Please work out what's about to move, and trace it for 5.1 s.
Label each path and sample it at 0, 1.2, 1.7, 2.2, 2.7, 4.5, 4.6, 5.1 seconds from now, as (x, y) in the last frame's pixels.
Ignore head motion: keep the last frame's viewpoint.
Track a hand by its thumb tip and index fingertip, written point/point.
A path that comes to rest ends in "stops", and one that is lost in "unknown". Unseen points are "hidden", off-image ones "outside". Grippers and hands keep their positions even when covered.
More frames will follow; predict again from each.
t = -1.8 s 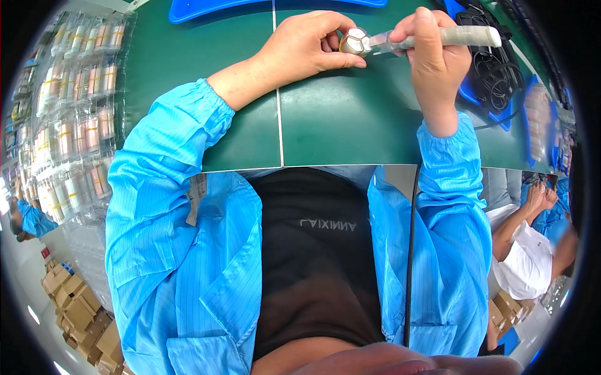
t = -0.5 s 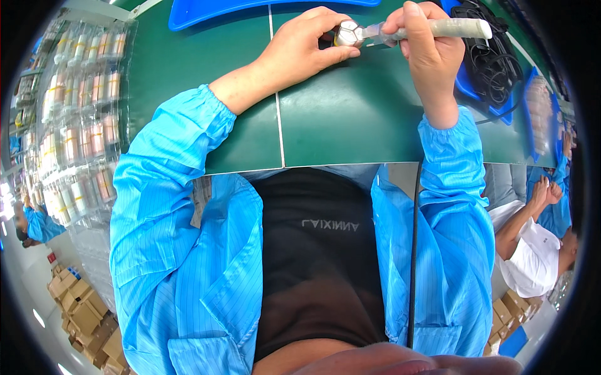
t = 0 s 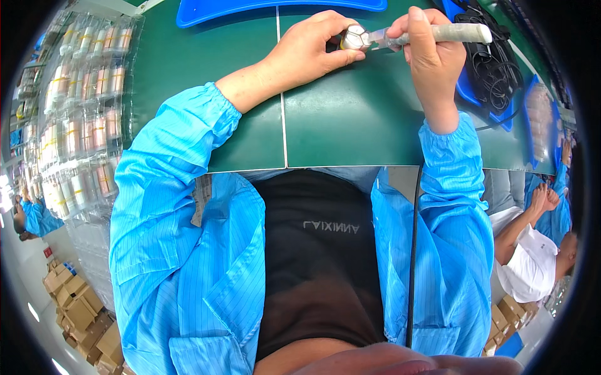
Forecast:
metal gauge tool with white wrapped handle: (429, 35) (431, 31) (435, 33) (430, 31) (429, 25) (395, 15) (400, 6) (392, 23)
rubber-banded bundle of small white cylindrical parts: (354, 38) (357, 39) (358, 39) (358, 38) (340, 22) outside outside outside
left hand: (362, 59)/(359, 31) (358, 56)/(363, 29) (358, 57)/(364, 30) (359, 55)/(364, 29) (328, 1)/(357, 10) outside outside outside
right hand: (416, 13)/(407, 29) (422, 11)/(417, 29) (430, 11)/(422, 29) (453, 20)/(437, 31) (431, 2)/(412, 15) outside/(380, 17) outside/(384, 11) (374, 11)/(379, 26)

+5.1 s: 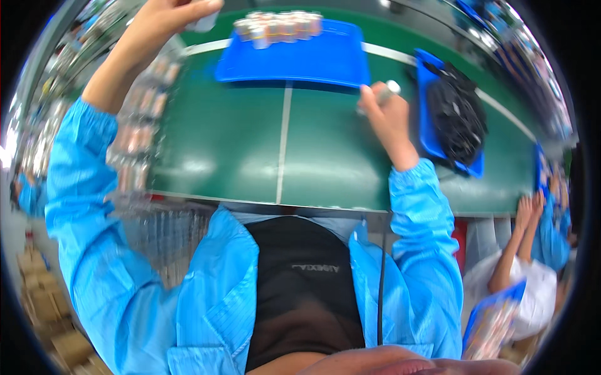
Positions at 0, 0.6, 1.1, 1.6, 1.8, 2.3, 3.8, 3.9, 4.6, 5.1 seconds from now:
metal gauge tool with white wrapped handle: (378, 97) (377, 103) (376, 105) (377, 106) (380, 108) (379, 106) (409, 96) (410, 98) (407, 112) (404, 109)
left hand: (213, 4)/(218, 5) (93, 73)/(85, 74) (94, 80)/(90, 77) (91, 93)/(86, 97) (95, 93)/(91, 94) (130, 24)/(123, 30) (348, 138)/(355, 117) (348, 142)/(354, 119) (357, 142)/(364, 115) (353, 136)/(362, 116)
right hand: (364, 87)/(369, 100) (362, 93)/(370, 107) (362, 93)/(370, 108) (361, 94)/(370, 108) (364, 95)/(373, 110) (363, 96)/(372, 109) (397, 81)/(388, 94) (401, 80)/(391, 93) (399, 99)/(389, 112) (391, 95)/(388, 114)

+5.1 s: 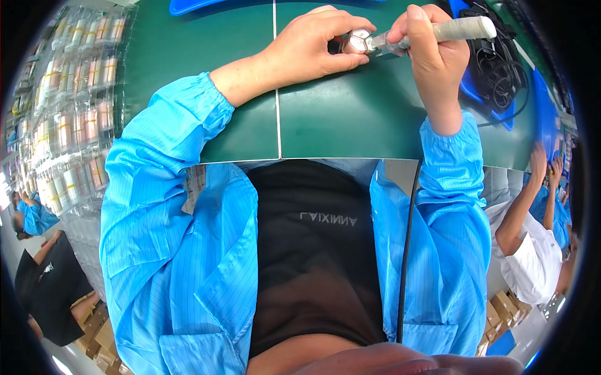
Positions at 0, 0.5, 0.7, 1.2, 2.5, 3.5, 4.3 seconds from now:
metal gauge tool with white wrapped handle: (434, 34) (444, 31) (445, 32) (432, 26) (430, 24) (438, 16) (432, 19)
rubber-banded bundle of small pinkish-white cylindrical parts: (358, 43) (355, 36) (356, 34) (354, 33) (352, 33) (346, 24) outside
left hand: (362, 58)/(372, 33) (360, 55)/(357, 19) (362, 55)/(363, 24) (357, 53)/(364, 26) (353, 51)/(365, 22) (336, 10)/(361, 15) outside
right hand: (416, 13)/(412, 36) (435, 7)/(426, 24) (468, 25)/(454, 39) (420, 4)/(412, 24) (419, 2)/(414, 21) outside/(419, 8) outside/(410, 13)

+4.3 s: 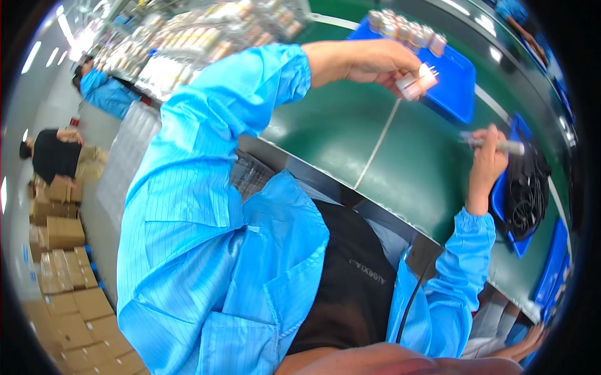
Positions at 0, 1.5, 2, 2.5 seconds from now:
metal gauge tool with white wrapped handle: (491, 143) (483, 161) hidden hidden
left hand: (424, 76)/(428, 87) (263, 30)/(262, 28) (433, 268)/(418, 272) (452, 237)/(449, 251)
right hand: (494, 126)/(479, 136) (475, 143)/(473, 143) unknown

